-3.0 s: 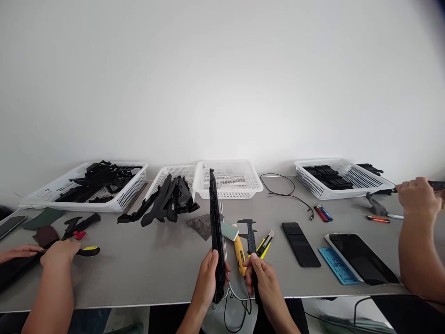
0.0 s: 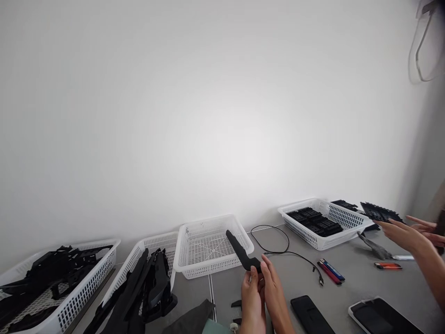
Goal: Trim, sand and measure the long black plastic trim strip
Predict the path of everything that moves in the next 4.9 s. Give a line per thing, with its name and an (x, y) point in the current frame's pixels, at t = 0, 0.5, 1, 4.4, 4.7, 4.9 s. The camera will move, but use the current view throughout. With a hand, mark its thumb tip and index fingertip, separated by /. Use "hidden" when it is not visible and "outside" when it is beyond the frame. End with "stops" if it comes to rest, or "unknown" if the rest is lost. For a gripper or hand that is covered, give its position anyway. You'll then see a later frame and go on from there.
pale green sanding block: (216, 328) (206, 333) outside outside stops

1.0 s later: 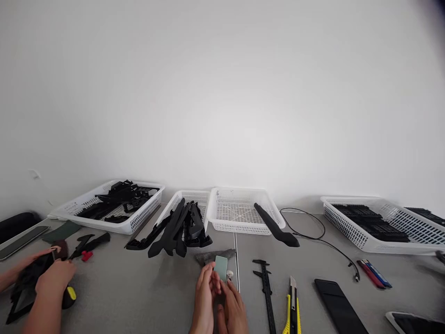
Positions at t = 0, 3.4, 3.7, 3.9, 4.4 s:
yellow corded rotary tool: hidden (249, 288) (251, 292) (248, 303) (244, 309)
right hand: (220, 301)/(217, 283) (253, 303)/(250, 287) (253, 303)/(250, 284) (244, 307)/(240, 291) (242, 314)/(236, 295)

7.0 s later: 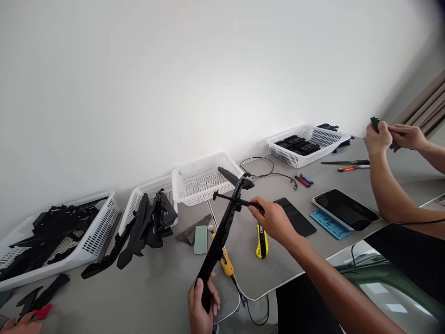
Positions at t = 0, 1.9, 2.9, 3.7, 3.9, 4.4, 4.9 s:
long black plastic trim strip: (220, 239) hidden (222, 290) (228, 296) (228, 295) (229, 294) (231, 299)
black caliper: (238, 201) (233, 222) (226, 237) (232, 230) (232, 229) (232, 228) (250, 267)
right hand: (251, 207)/(250, 207) (241, 222)/(250, 235) (236, 238)/(253, 244) (235, 228)/(260, 234) (234, 226)/(259, 233) (237, 224)/(260, 231) (261, 271)/(291, 286)

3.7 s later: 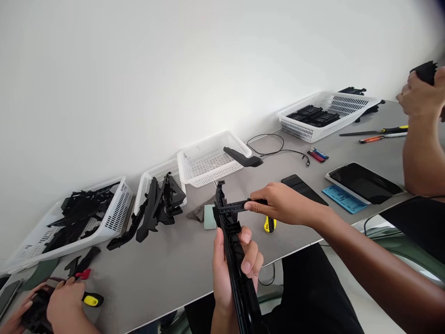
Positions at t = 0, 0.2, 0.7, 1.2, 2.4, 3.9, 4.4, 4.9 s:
long black plastic trim strip: (236, 264) (236, 264) (237, 263) (239, 267) (236, 273) (239, 276) stops
black caliper: (238, 206) (238, 205) (238, 203) (262, 245) (250, 237) (247, 234) (246, 230) (246, 228)
left hand: (222, 228)/(241, 245) (222, 227)/(242, 245) (225, 232)/(248, 238) (228, 271)/(253, 259) (217, 253)/(261, 296) (220, 247)/(255, 257) (221, 239)/(248, 251) (218, 241)/(249, 245)
right hand: (241, 205)/(267, 209) (240, 203)/(266, 208) (243, 200)/(268, 207) (269, 243)/(298, 255) (256, 236)/(281, 249) (257, 231)/(258, 232) (262, 232)/(262, 228) (261, 232)/(255, 220)

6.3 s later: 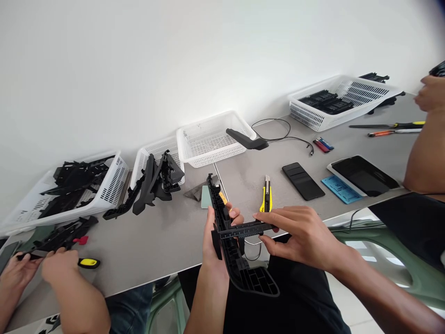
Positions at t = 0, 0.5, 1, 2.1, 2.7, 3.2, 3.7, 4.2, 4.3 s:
long black plastic trim strip: (232, 249) (230, 249) (230, 248) (229, 249) (230, 249) (218, 245) (203, 256) (210, 247) (211, 246)
black caliper: (245, 229) (244, 228) (244, 227) (243, 228) (244, 229) (248, 201) (254, 190) stops
left hand: (213, 202)/(229, 206) (212, 205)/(228, 205) (212, 205)/(227, 206) (213, 204)/(227, 206) (216, 201)/(229, 207) (205, 215)/(220, 218) (198, 246)/(212, 246) (204, 247)/(222, 245) (206, 247)/(224, 246)
right hand: (264, 230)/(256, 222) (260, 228)/(255, 218) (260, 230)/(252, 216) (260, 231)/(251, 217) (260, 232)/(250, 217) (259, 206)/(256, 196) (261, 193)/(261, 189) stops

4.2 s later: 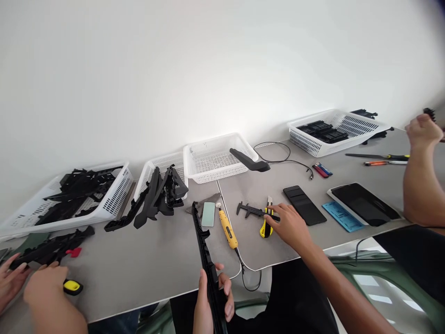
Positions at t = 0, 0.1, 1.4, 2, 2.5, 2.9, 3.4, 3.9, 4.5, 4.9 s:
long black plastic trim strip: (209, 269) (211, 268) (212, 267) (223, 260) (232, 247) (238, 243) (233, 229) (226, 223) (225, 232) (225, 232)
black caliper: (254, 211) (254, 211) (237, 221) stops
yellow and black utility knife: (267, 220) (267, 220) (267, 220) (279, 224) (264, 226) (272, 215) (240, 182) (233, 186) (234, 193) (234, 194)
left hand: (204, 269)/(222, 268) (206, 269)/(224, 269) (207, 268)/(225, 269) (216, 266)/(233, 255) (230, 250)/(242, 251) (231, 217)/(238, 212) (226, 193)/(229, 189) (218, 193)/(219, 188) (224, 201)/(226, 191) (224, 201)/(227, 192)
right hand: (265, 214)/(267, 209) (264, 215)/(264, 209) (246, 227)/(247, 228) (274, 230)/(276, 212) (273, 237)/(265, 225) (275, 227)/(274, 226) (235, 192)/(237, 193) (233, 196)/(229, 197) (232, 198)/(232, 200) (232, 199)/(231, 203)

